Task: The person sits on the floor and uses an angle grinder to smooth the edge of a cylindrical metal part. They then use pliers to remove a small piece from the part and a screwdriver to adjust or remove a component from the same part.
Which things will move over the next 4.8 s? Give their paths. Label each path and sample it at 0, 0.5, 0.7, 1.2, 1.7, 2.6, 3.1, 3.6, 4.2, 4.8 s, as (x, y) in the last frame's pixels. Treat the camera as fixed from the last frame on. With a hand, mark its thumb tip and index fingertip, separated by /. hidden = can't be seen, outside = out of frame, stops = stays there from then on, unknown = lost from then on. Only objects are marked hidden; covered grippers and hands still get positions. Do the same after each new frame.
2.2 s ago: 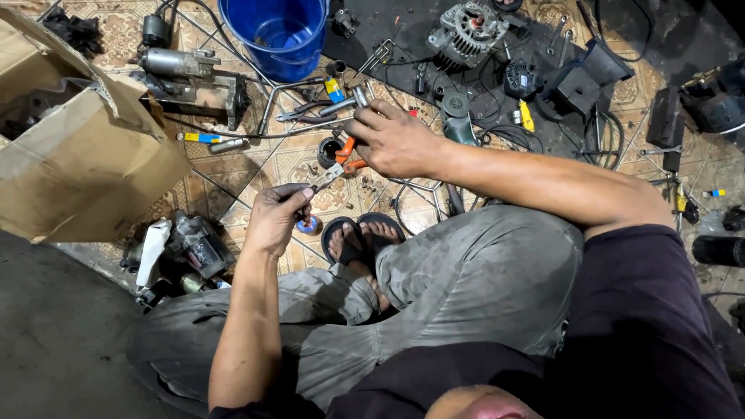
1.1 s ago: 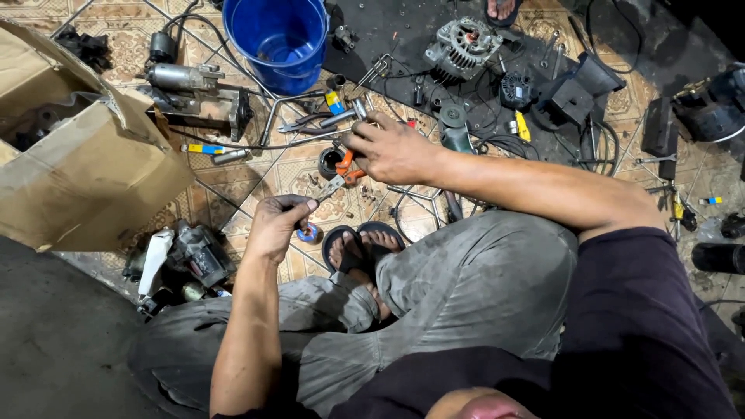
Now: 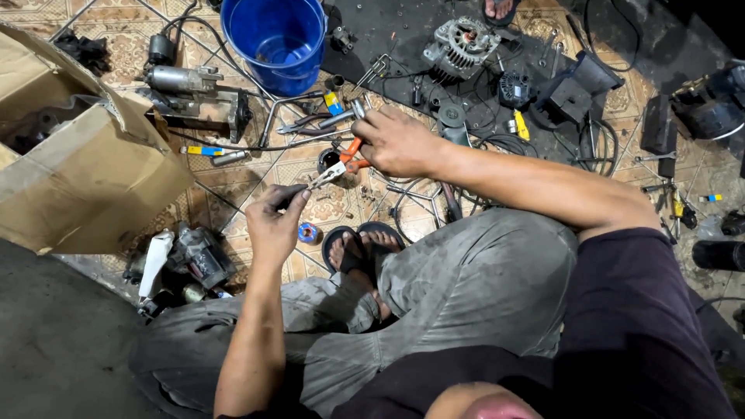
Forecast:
orange-handled pliers: (346, 163) (346, 162) (346, 159) (347, 157) (350, 154) (352, 152) (366, 141) (408, 214) (397, 235) (399, 236)
left hand: (309, 192)/(306, 190) (303, 192)/(306, 192) (306, 190)/(306, 190) (306, 189)/(307, 185) (300, 188)/(300, 181) (299, 189)/(298, 184) (296, 190)/(292, 191) (321, 172)/(320, 169) stops
right hand: (359, 159)/(373, 154) (360, 151)/(372, 150) (358, 145)/(370, 145) (361, 142)/(372, 142) (365, 144)/(373, 142) (367, 150)/(377, 143) (378, 152)/(387, 134) (421, 230)/(418, 220) (401, 251)/(405, 241) (405, 254)/(409, 244)

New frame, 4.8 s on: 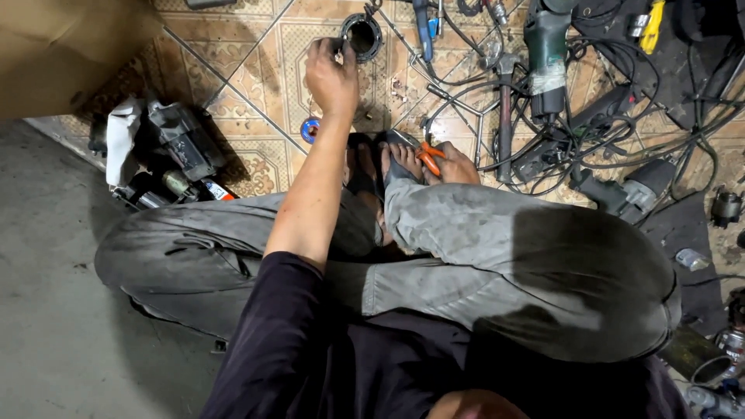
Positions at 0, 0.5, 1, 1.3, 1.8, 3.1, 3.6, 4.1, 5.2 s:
blue-handled soldering iron: (421, 20) (421, 20) (421, 20) (421, 20) (421, 20) (416, 64) (411, 65) stops
small blue solder spool: (310, 130) (310, 130) (310, 130) (310, 130) hidden hidden hidden hidden (288, 100)
left hand: (346, 42)/(340, 43) (351, 43)/(327, 44) (356, 45)/(351, 49) (344, 67)/(339, 56) (308, 98)/(304, 99) (323, 81)/(322, 79) (325, 80)/(322, 82) (326, 78)/(324, 77) (338, 73)/(321, 63)
right hand: (426, 174)/(434, 162) (415, 172)/(427, 163) (413, 172)/(425, 157) (418, 171)/(422, 156) (442, 93)/(446, 78) (429, 75)/(423, 51) (421, 79)/(418, 53) stops

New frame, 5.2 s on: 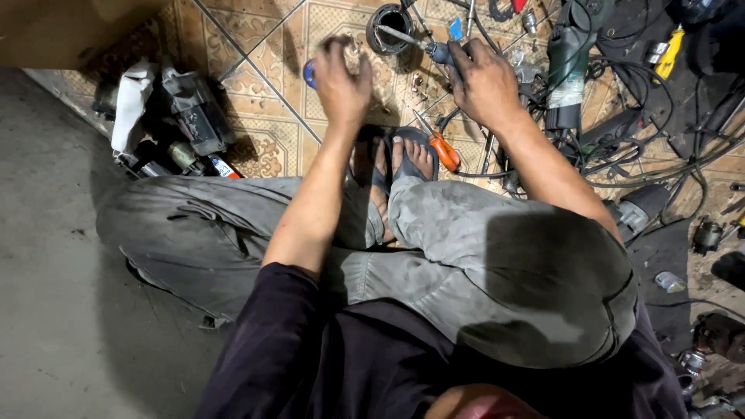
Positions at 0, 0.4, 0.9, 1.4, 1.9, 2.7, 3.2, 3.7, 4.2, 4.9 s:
blue-handled soldering iron: (440, 52) (441, 53) (440, 54) (441, 55) (440, 55) (439, 55) (438, 54) (446, 35) stops
left hand: (364, 53)/(348, 39) (389, 53)/(380, 52) (387, 45)/(383, 49) (388, 48)/(383, 55) (389, 47)/(384, 53) (314, 57)/(310, 51) (331, 66)/(330, 63) (313, 69)/(315, 62) (337, 61)/(334, 55) (333, 60)/(333, 54)
right hand: (450, 69)/(450, 42) (449, 70)/(450, 43) (449, 72)/(450, 43) (449, 72)/(451, 45) (449, 73)/(450, 45) (448, 70)/(449, 43) (448, 70)/(447, 43) (447, 62)/(453, 33) (459, 57)/(458, 39) (452, 66)/(453, 38)

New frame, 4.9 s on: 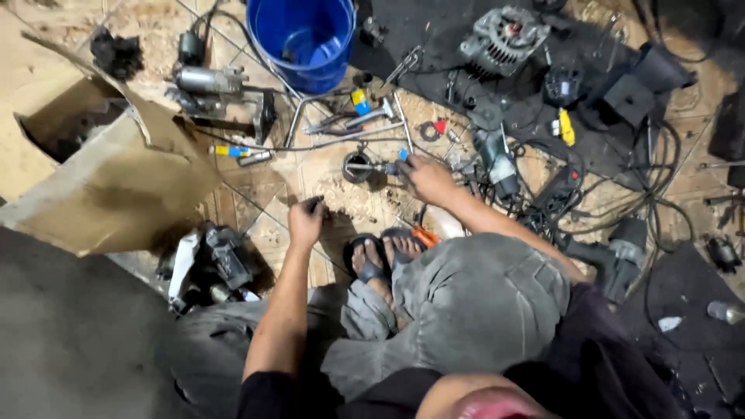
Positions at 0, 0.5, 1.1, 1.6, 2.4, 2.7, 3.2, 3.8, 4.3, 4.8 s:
left hand: (323, 204)/(322, 200) (324, 202)/(325, 198) (323, 203)/(325, 198) (324, 202)/(326, 197) (326, 205)/(327, 200) (325, 203)/(325, 195) (323, 200)/(324, 194) (321, 197)/(321, 193) (321, 185)/(317, 182) (328, 191)/(330, 186)

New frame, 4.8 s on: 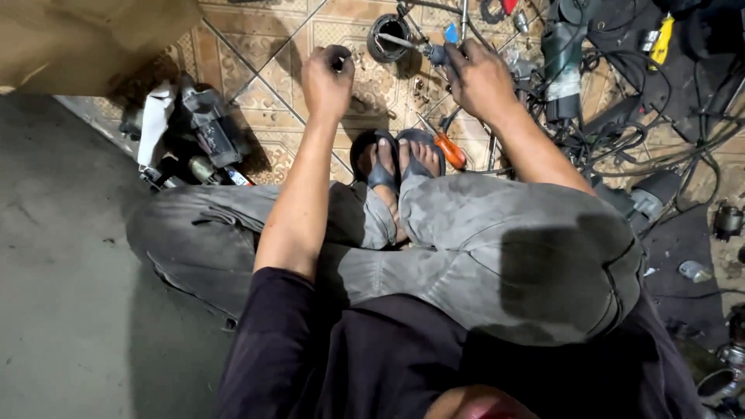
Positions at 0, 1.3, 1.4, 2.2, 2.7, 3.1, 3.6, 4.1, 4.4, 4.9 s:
left hand: (347, 59)/(351, 53) (353, 63)/(351, 57) (353, 63)/(351, 57) (352, 66)/(357, 60) (355, 65)/(357, 58) (350, 63)/(352, 61) (381, 63)/(364, 54) (338, 67)/(321, 48) (374, 64)/(362, 57) (384, 57)/(374, 55)

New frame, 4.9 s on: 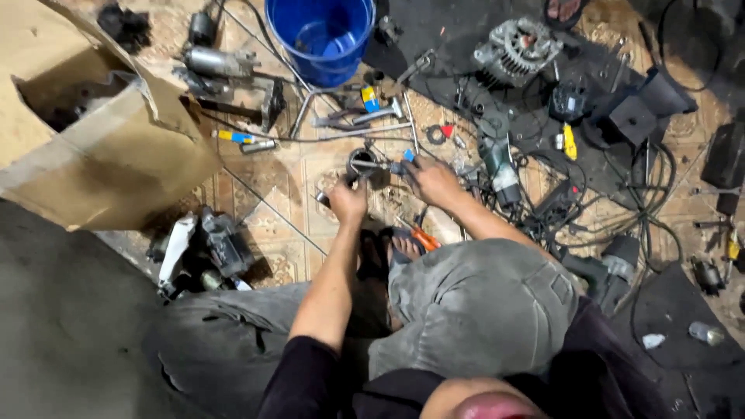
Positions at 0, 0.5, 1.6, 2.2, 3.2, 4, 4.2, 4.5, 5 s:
left hand: (363, 179)/(355, 179) (361, 178)/(356, 179) (366, 178)/(358, 177) (362, 177)/(352, 177) (363, 177)/(351, 179) (363, 178)/(347, 179) (363, 177)/(350, 180) (363, 178)/(348, 180) (356, 181)/(336, 178)

